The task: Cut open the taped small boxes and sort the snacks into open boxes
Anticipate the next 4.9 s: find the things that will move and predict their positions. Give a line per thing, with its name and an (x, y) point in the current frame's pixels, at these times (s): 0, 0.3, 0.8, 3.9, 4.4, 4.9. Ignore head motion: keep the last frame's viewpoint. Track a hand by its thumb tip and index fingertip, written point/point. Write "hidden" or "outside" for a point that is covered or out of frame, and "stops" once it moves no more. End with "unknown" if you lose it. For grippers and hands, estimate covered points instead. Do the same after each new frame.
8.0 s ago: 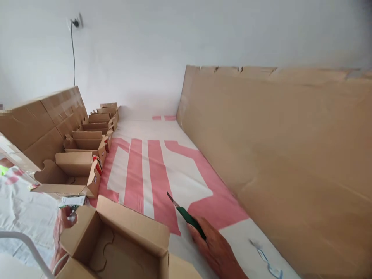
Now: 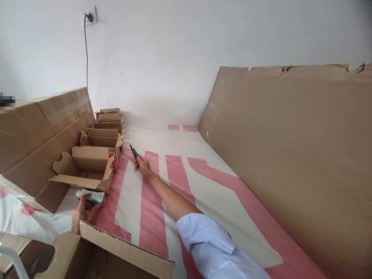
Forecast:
green utility knife: (135, 153) (131, 145) (129, 143) outside stops
white and green snack carton: hidden (93, 194) (94, 191) (59, 242) stops
empty open cardboard box: (108, 260) (108, 260) (108, 260) (108, 260) outside outside
right hand: (136, 157)/(134, 155) (130, 147)/(130, 148) (127, 144)/(128, 145) unknown

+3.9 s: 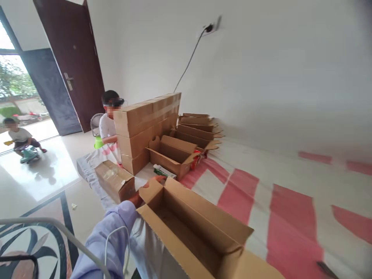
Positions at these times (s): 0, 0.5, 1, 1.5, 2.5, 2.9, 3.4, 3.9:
empty open cardboard box: (193, 229) (183, 232) (184, 223) (183, 225) (162, 171) stops

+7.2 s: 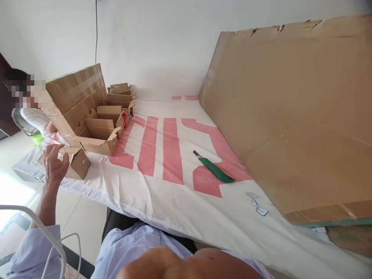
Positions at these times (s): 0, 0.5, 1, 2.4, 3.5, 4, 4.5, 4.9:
green utility knife: (213, 168) (213, 168) (213, 168) (213, 168) (201, 159) (192, 156) (158, 162) (153, 155)
small taped cardboard box: (72, 162) (67, 164) (64, 165) (131, 175) (130, 173) (130, 173) (127, 170) (129, 170)
left hand: (62, 153)/(60, 146) (53, 155)/(51, 147) (44, 154)/(36, 154) (106, 171)/(107, 165) (104, 168)/(109, 166) (106, 169)/(110, 166) (105, 168)/(107, 165) (108, 160)/(111, 161)

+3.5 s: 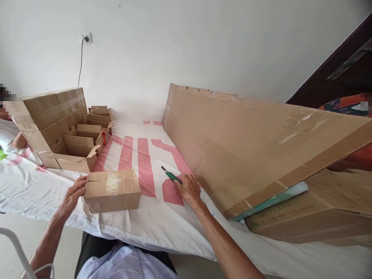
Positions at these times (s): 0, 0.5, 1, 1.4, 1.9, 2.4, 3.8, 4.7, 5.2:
green utility knife: (173, 177) (165, 174) (138, 179) (134, 172) (129, 182) (111, 183) (156, 168) (116, 176) (112, 172)
left hand: (88, 186)/(92, 184) (90, 187)/(94, 184) (89, 185)/(91, 183) (93, 178)/(94, 179) (93, 187)/(95, 182) (92, 195)/(97, 183) (93, 188)/(96, 180) (94, 192)/(98, 181) (94, 190)/(99, 181)
right hand: (175, 180)/(176, 178) (167, 181)/(163, 184) (142, 184)/(139, 192) (142, 176)/(141, 187) (136, 184)/(136, 191) (123, 183)/(119, 185) (161, 170)/(163, 176) (126, 176)/(124, 179) (118, 171)/(127, 177)

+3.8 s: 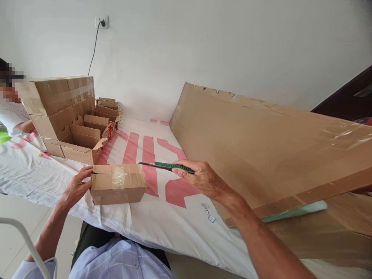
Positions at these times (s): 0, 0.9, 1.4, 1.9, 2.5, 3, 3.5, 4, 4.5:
green utility knife: (169, 166) (128, 169) (123, 166) (161, 162) (133, 168) (128, 167) (135, 169) (147, 173) (151, 179)
small taped cardboard box: (119, 184) (119, 185) (120, 184) (121, 181) (120, 184) (120, 184) (122, 184) (127, 185) (127, 187)
left hand: (98, 178)/(101, 171) (99, 183)/(104, 172) (100, 181)/(104, 173) (102, 178)/(105, 172) (103, 179)/(107, 173) (101, 181)/(106, 174) (102, 179)/(106, 171) (107, 179)/(112, 172) (106, 180)/(113, 171)
right hand: (173, 169)/(172, 175) (134, 170)/(131, 174) (127, 165)/(135, 172) (160, 163)/(169, 172) (137, 171)/(133, 174) (131, 167)/(136, 173) (137, 171)/(140, 176) (145, 173)/(143, 178) (153, 180)/(157, 189)

